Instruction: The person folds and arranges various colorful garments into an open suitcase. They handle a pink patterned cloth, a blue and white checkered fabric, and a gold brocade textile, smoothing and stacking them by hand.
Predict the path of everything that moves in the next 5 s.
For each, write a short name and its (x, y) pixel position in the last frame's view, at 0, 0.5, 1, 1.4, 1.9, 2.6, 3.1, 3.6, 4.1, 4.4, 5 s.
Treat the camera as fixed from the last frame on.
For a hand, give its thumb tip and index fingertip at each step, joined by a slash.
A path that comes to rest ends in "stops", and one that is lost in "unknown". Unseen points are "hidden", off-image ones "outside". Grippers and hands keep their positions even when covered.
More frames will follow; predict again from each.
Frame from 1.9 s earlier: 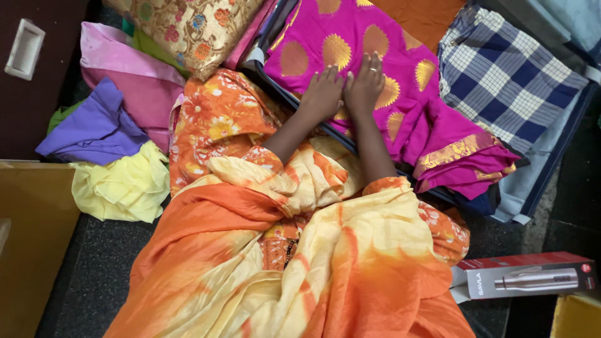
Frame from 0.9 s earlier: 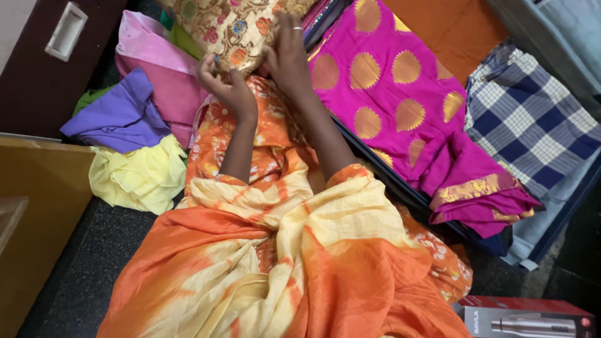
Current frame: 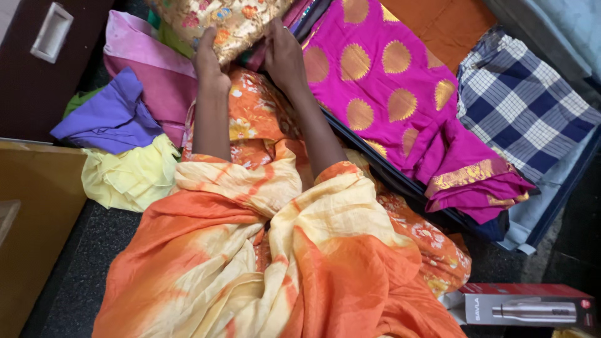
gold brocade saree with striped pink border: (224, 14) (207, 5) (239, 12) (239, 15) (259, 21) (303, 41) (349, 56) (349, 62) (362, 68) (369, 73) (393, 82)
left hand: (213, 28)/(211, 25) outside (254, 45)/(259, 38) (256, 45)/(261, 36) (232, 42)/(249, 28) (220, 33)/(251, 13) (245, 6)/outside (255, 18)/(253, 13) (265, 55)/(268, 49) (252, 44)/(265, 45) (256, 17)/(273, 26)
right hand: (270, 43)/(270, 28) (271, 46)/(268, 37) (277, 41)/(273, 28) (272, 35)/(271, 32) (313, 42)/(306, 35) (374, 98)/(373, 106) (416, 130)/(414, 120) (419, 130)/(421, 122) (449, 135)/(442, 135) (474, 147)/(463, 150) (489, 163)/(487, 160)

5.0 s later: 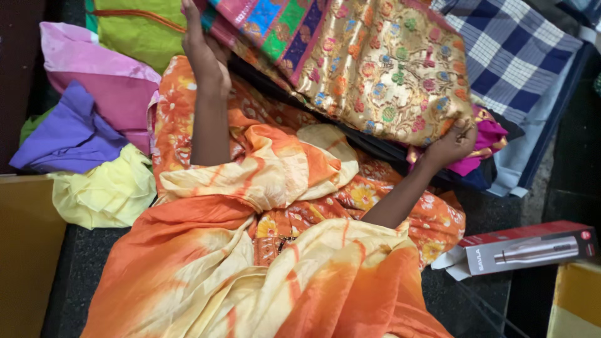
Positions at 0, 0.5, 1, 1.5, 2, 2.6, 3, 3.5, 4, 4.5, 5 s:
gold brocade saree with striped pink border: (349, 52) (369, 59) (379, 64) (342, 60) (339, 58) (351, 66) (346, 67) (362, 63) (365, 57) (367, 54) (350, 35)
maroon blouse with gold trim: hidden hidden (232, 18) hidden hidden hidden hidden (233, 16) (237, 5) outside (131, 2)
left hand: (187, 7)/(209, 14) outside (316, 33)/(307, 11) (187, 1)/(186, 11) (203, 10)/(213, 4) (238, 17)/(253, 12) outside outside outside outside (217, 34)/(196, 31)
right hand: (463, 118)/(462, 116) (463, 117)/(462, 113) (462, 115)/(461, 111) (463, 115)/(460, 112) (467, 115)/(464, 111) (377, 61)/(415, 41) (245, 62)/(269, 10) (277, 33)/(284, 18) (295, 29)/(288, 36) (287, 34)/(289, 33) (267, 55)/(275, 15)

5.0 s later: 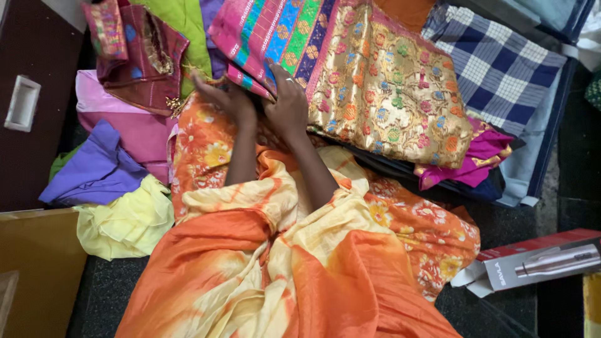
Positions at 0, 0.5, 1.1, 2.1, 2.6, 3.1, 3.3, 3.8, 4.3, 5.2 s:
gold brocade saree with striped pink border: (343, 70) (337, 70) (328, 71) (325, 73) (322, 74) (327, 74) (327, 75) (324, 75) (326, 79) (331, 82)
left hand: (219, 76)/(200, 75) (247, 74)/(234, 69) (236, 74)/(232, 69) (242, 72)/(238, 73) (228, 81)/(222, 87) (229, 79)/(211, 84) (230, 78)/(230, 72) (227, 76)/(217, 71) (217, 70)/(205, 67) (283, 89)/(277, 74)
right hand: (266, 93)/(271, 59) (265, 104)/(273, 75) (377, 92)/(381, 81) (361, 101)/(370, 87) (362, 102)/(372, 87) (359, 92)/(371, 79) (336, 80)/(359, 58) (322, 90)/(343, 66) (293, 104)/(309, 77) (394, 103)/(387, 79)

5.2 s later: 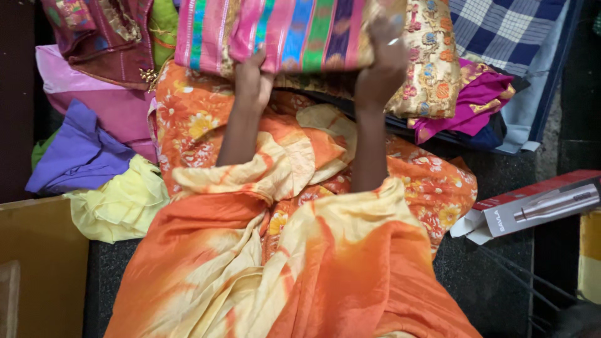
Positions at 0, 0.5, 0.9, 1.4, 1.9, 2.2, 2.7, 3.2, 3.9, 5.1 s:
gold brocade saree with striped pink border: (315, 33) (323, 43) (325, 44) (328, 44) (256, 25) (257, 31) (262, 32) (269, 35) (267, 37) (264, 29)
left hand: (262, 46)/(255, 29) (241, 44)/(235, 37) (241, 55)/(237, 68) (237, 50)/(234, 42) (140, 12)/outside (149, 42)/(156, 31) (155, 38)/(161, 38) (173, 42)/(158, 40) unknown
right hand: (386, 52)/(377, 23) (384, 91)/(406, 66) (387, 103)/(395, 75) (383, 103)/(398, 76) (337, 80)/(352, 46) (355, 75)/(350, 57) (382, 94)/(390, 68) (412, 81)/(410, 69) (311, 44)/(324, 11) (397, 21)/(429, 2)

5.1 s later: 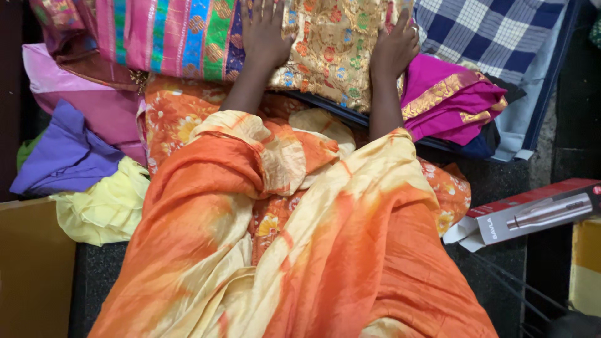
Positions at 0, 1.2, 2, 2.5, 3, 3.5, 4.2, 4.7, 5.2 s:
gold brocade saree with striped pink border: (254, 38) (256, 41) (254, 19) (254, 19) (248, 14) (244, 19) (243, 19) (244, 20) (248, 13)
left hand: (294, 33)/outside (295, 36)/outside (308, 13)/outside stops
right hand: (381, 29)/(412, 10) (392, 34)/(417, 22) (326, 22)/(338, 4) outside outside outside (328, 10)/outside (336, 9)/outside (312, 8)/outside

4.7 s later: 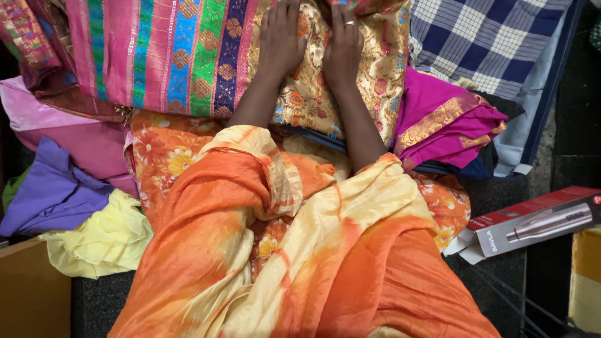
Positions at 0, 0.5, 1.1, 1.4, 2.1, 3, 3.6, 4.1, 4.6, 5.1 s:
left hand: (305, 36)/outside (305, 36)/(294, 5) (307, 37)/(299, 5) (308, 37)/(300, 4) (307, 38)/(297, 5) (306, 42)/(295, 6) (306, 43)/(294, 8) (309, 42)/(293, 8) (310, 45)/(296, 8) (311, 67)/(303, 30)
right hand: (333, 35)/(336, 3) (309, 35)/(314, 10) (364, 28)/(387, 14) (350, 25)/(370, 1) (321, 38)/(341, 14) (327, 3)/outside outside outside outside (358, 32)/(386, 20)

